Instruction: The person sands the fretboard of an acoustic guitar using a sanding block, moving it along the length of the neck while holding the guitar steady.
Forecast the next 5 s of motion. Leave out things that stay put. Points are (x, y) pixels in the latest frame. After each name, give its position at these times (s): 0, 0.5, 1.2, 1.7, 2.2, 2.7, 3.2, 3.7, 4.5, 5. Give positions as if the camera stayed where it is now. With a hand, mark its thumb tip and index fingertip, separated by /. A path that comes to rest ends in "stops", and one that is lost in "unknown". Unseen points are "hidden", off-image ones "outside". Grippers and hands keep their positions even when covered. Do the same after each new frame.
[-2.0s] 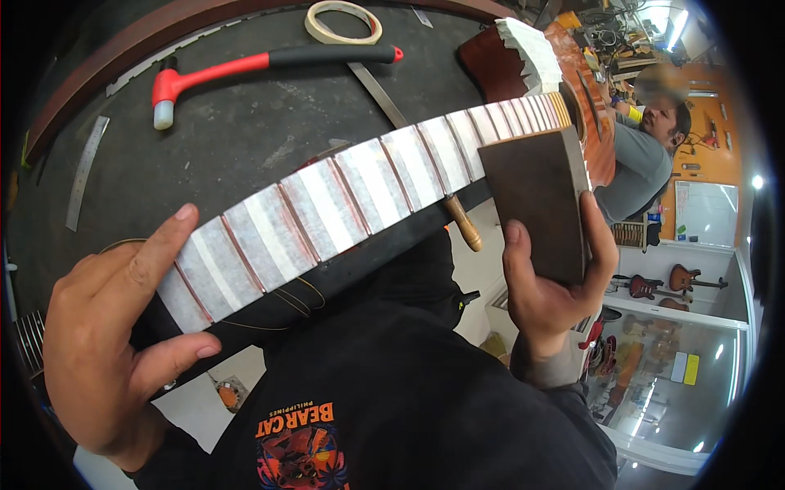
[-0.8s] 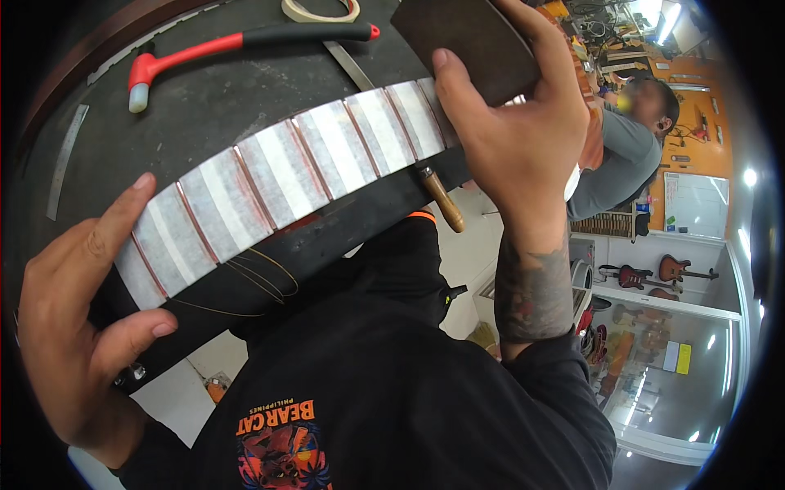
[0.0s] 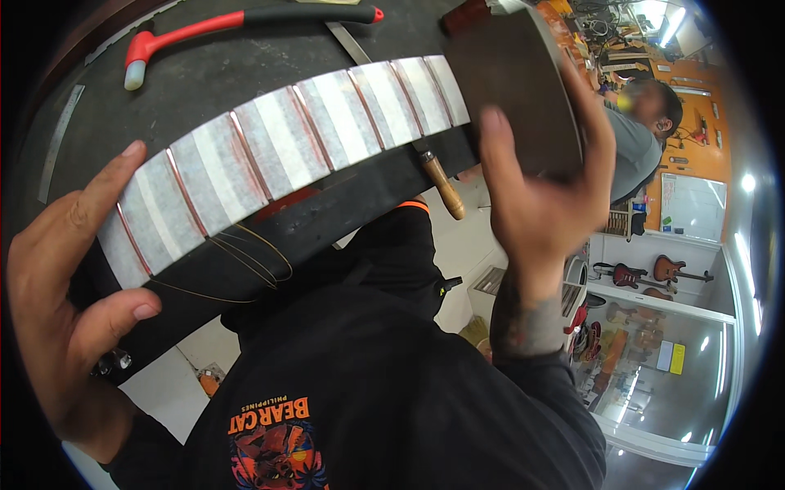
dark brown sanding block: (521, 92) (497, 46) (528, 162) (530, 160) (532, 188) (498, 54) (501, 44) (512, 112) (490, 68) (526, 148)
left hand: (175, 333)/(111, 175) (166, 324)/(111, 169) (166, 333)/(118, 184) (171, 330)/(119, 180) (170, 340)/(119, 168) (170, 333)/(119, 149) (165, 329)/(122, 147) (156, 317)/(123, 153) (146, 317)/(115, 155) (154, 320)/(122, 153)
right hand: (495, 117)/(562, 74) (471, 72)/(522, 19) (497, 151)/(575, 116) (496, 153)/(577, 118) (505, 209)/(587, 182) (479, 85)/(533, 34) (468, 71)/(529, 21) (482, 146)/(557, 108) (461, 126)/(532, 68) (493, 177)/(570, 147)

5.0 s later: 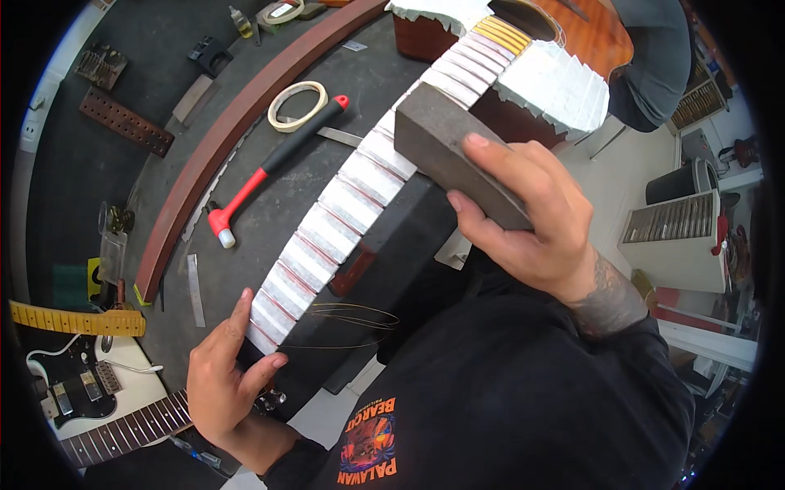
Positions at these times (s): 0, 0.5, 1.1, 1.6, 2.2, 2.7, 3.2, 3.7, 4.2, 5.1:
dark brown sanding block: (460, 157) (480, 169) (333, 119) (357, 124) (341, 111) (349, 116) (370, 139) (372, 151) (369, 142) (466, 148)
right hand: (469, 189)/(476, 135) (476, 200)/(484, 142) (365, 148)/(328, 93) (384, 159)/(353, 93) (366, 147)/(339, 77) (375, 151)/(347, 76) (407, 166)/(353, 126) (413, 173)/(353, 148) (407, 168)/(347, 128) (460, 189)/(504, 96)

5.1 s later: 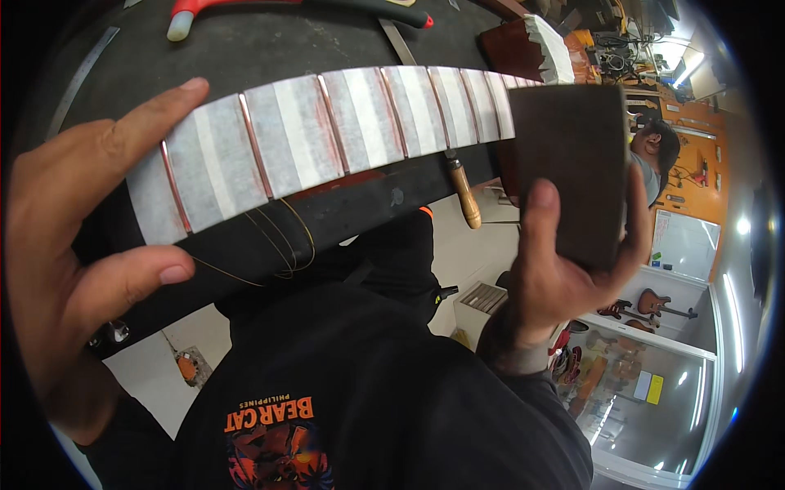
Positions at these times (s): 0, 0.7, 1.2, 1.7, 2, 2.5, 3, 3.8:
dark brown sanding block: (570, 169) (544, 120) (571, 215) (546, 186) (537, 161) (548, 200) (561, 149) (547, 186)
left hand: (200, 298)/(157, 90) (185, 291)/(153, 94) (181, 287)/(142, 104) (183, 293)/(151, 95) (178, 282)/(138, 104) (195, 269)/(171, 81) (185, 283)/(150, 98) (192, 302)/(158, 106)
right hand: (533, 188)/(626, 173) (510, 119)/(592, 93) (525, 219)/(614, 221) (511, 176)/(598, 164) (501, 176)/(577, 149) (521, 189)/(587, 171) (537, 159)/(616, 135) (513, 186)/(602, 172)

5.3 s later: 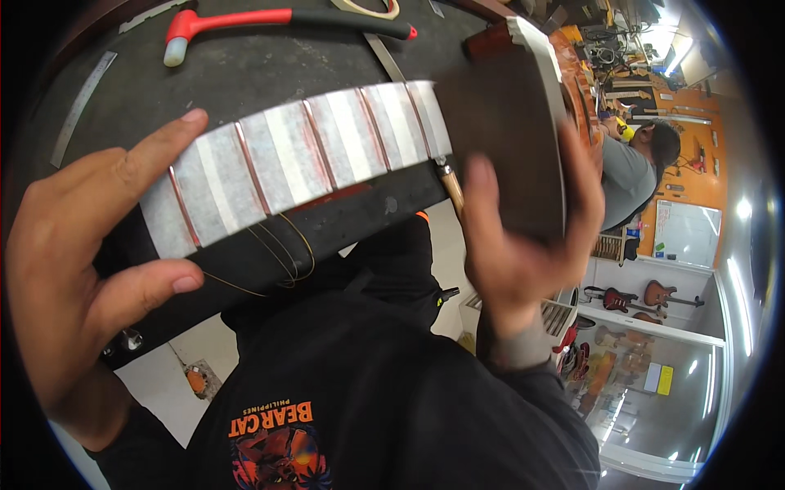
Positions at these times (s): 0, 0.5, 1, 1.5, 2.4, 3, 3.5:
dark brown sanding block: (509, 141) (516, 199) (522, 199) (522, 192) (529, 198) (494, 59) (558, 194)
left hand: (221, 279)/(203, 103) (230, 303)/(207, 119) (229, 299)/(210, 116) (226, 300)/(204, 116) (219, 286)/(221, 112) (220, 285)/(223, 108) (226, 303)/(204, 115)
right hand: (484, 168)/(573, 133) (482, 196)/(564, 167) (484, 199)/(568, 174) (488, 212)/(565, 178) (489, 200)/(568, 166) (466, 115)/(530, 55) (507, 222)/(602, 201)

